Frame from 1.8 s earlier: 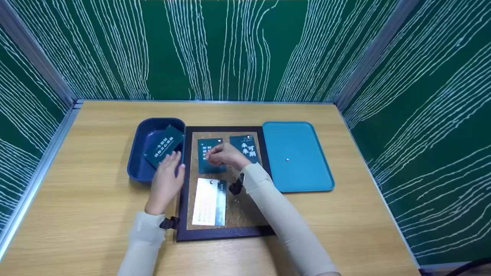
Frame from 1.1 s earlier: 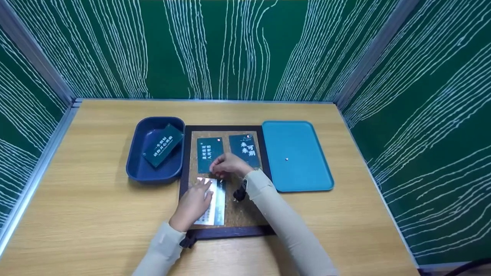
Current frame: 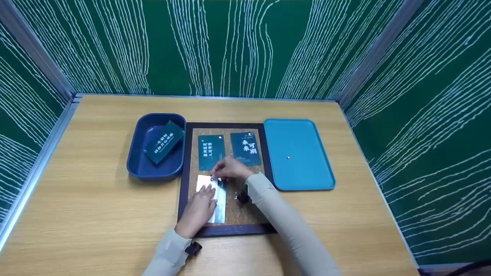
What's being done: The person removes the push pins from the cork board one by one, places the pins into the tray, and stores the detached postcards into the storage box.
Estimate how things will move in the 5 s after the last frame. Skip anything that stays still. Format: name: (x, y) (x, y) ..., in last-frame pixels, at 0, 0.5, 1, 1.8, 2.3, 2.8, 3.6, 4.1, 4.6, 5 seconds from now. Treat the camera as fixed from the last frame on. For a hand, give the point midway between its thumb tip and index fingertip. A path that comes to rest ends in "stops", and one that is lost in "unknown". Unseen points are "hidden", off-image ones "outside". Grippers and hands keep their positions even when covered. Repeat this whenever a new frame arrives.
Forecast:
small metal push pin: (213, 179) (212, 179) (212, 179) (212, 179) (212, 179) (212, 179) (213, 178) (218, 173) (227, 168) (238, 163)
right hand: (222, 174) (220, 177) (221, 179) (220, 179) (220, 179) (220, 179) (221, 176) (226, 171) (236, 166) (248, 162)

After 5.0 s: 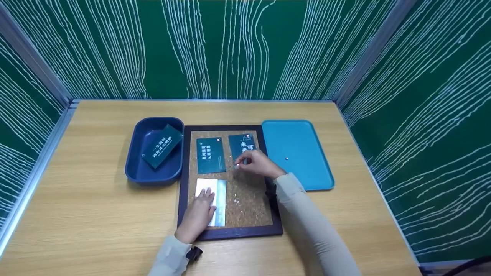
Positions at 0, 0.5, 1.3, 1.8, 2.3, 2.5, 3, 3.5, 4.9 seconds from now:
small metal push pin: (237, 165) (257, 163) (281, 158) (288, 157) (291, 157) (291, 157) (289, 162) stops
right hand: (247, 164) (266, 161) (290, 158) (298, 156) (301, 156) (301, 155) (303, 155) (302, 153) (275, 154)

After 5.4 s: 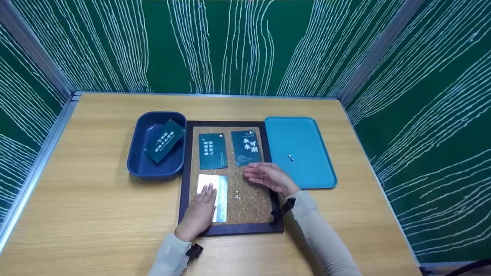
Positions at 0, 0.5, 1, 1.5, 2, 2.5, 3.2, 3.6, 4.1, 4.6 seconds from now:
right hand: (261, 165) (248, 179) (246, 181) (245, 181) (244, 182) (239, 183) (235, 186) stops

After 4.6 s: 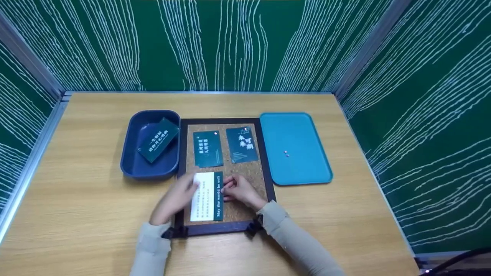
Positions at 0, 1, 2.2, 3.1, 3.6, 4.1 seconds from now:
white and green postcard: (207, 196) (207, 197) (207, 197) (207, 196) (208, 195) (206, 184)
left hand: (208, 172) (120, 141) (131, 150) stops
right hand: (232, 186) (232, 187) (232, 187) (231, 186) (232, 184) (230, 172)

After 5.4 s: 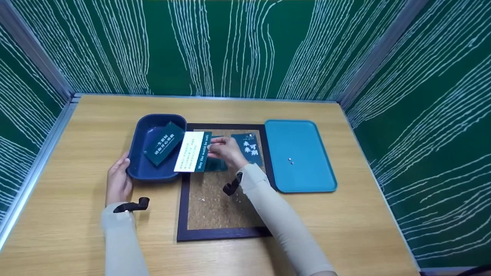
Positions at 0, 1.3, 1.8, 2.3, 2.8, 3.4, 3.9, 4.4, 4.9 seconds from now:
white and green postcard: (193, 152) (174, 147) (168, 148) (164, 147) (161, 147) (160, 154) stops
right hand: (220, 143) (199, 139) (193, 139) (189, 137) (186, 137) (184, 137) (184, 140) (190, 139) (199, 138)

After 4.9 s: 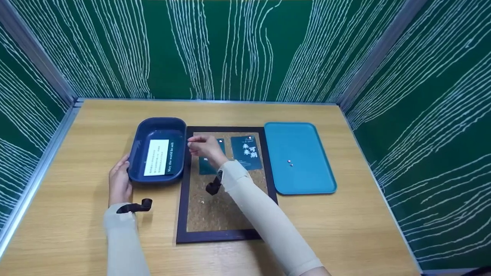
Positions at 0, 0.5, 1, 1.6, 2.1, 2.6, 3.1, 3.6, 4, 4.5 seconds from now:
left hand: (138, 155) (146, 143) (196, 133) (241, 142) (258, 150) (260, 153) stops
right hand: (199, 141) (220, 136) (246, 133) (262, 133) (267, 132) (266, 133) (265, 134) (263, 134) stops

